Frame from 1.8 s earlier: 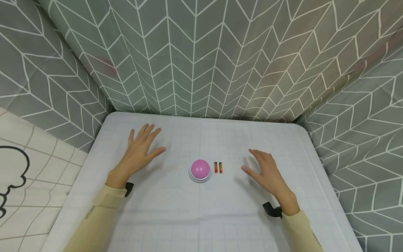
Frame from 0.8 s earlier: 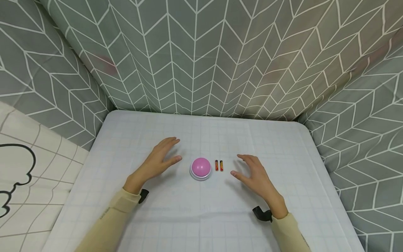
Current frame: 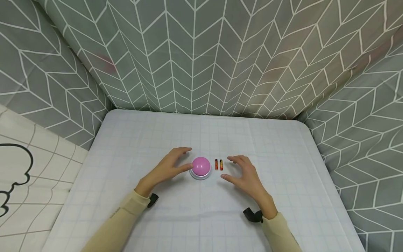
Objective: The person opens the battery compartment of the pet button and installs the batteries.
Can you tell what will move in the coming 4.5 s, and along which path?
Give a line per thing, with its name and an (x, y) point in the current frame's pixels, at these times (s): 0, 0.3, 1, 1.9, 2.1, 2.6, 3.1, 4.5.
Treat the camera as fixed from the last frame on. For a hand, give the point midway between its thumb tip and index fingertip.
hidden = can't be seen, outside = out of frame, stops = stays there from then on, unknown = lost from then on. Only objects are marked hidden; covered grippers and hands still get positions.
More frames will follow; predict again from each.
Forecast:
left hand: (190, 159) (193, 163) (197, 168) (197, 170) stops
right hand: (224, 169) (219, 170) (210, 171) (205, 171) stops

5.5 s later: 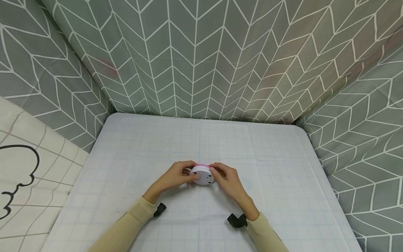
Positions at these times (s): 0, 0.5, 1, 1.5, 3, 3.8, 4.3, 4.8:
pink and white pet button: (202, 174) (202, 176) (202, 178) (203, 177) (202, 181) stops
white battery cover: (202, 178) (201, 180) (201, 183) (203, 181) (202, 186) stops
left hand: (199, 176) (199, 175) (199, 177) (198, 179) (197, 181) stops
right hand: (208, 169) (208, 170) (207, 172) (206, 175) (202, 181) stops

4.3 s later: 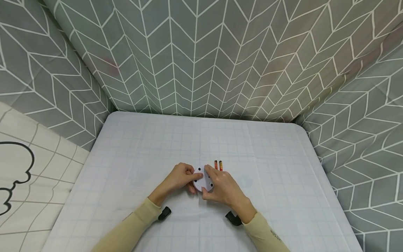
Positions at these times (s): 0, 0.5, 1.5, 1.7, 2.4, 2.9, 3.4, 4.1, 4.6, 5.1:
white battery cover: (203, 183) (203, 184) (202, 184) (202, 183) (202, 180) (202, 177) (201, 178) (202, 182) (206, 179) (220, 173)
right hand: (203, 180) (203, 180) (202, 181) (204, 179) (204, 175) (202, 183) (201, 185) (200, 187) (205, 183) (220, 176)

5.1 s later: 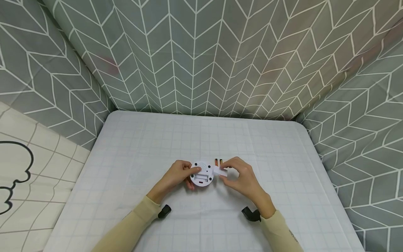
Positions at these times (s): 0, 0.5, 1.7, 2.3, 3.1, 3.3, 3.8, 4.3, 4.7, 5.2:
orange and black battery: (216, 162) (216, 162) (216, 162) (216, 162) (214, 165) (213, 165) (213, 163) (217, 165) (211, 170) (202, 175)
right hand: (220, 174) (227, 177) (223, 168) (215, 164) (212, 167) (212, 167) (214, 165) (218, 168) (212, 173) (203, 178)

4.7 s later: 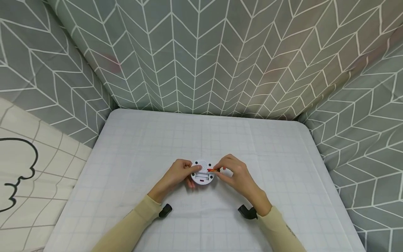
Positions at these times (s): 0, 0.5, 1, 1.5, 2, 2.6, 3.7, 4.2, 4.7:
orange and black battery: (213, 170) (204, 175) (203, 174) stops
right hand: (213, 173) (204, 178) (209, 174) (209, 176) (209, 177) (208, 176) (208, 175) (223, 164) (223, 164)

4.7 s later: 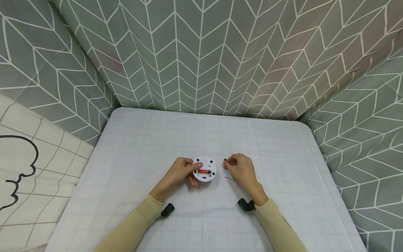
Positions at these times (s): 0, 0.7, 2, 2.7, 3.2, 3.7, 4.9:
orange and black battery: (225, 162) (224, 162) (225, 164) (219, 168) (212, 172) (208, 174) (207, 175)
right hand: (225, 164) (223, 165) (225, 165) (216, 169) (211, 174) (206, 177) (212, 171)

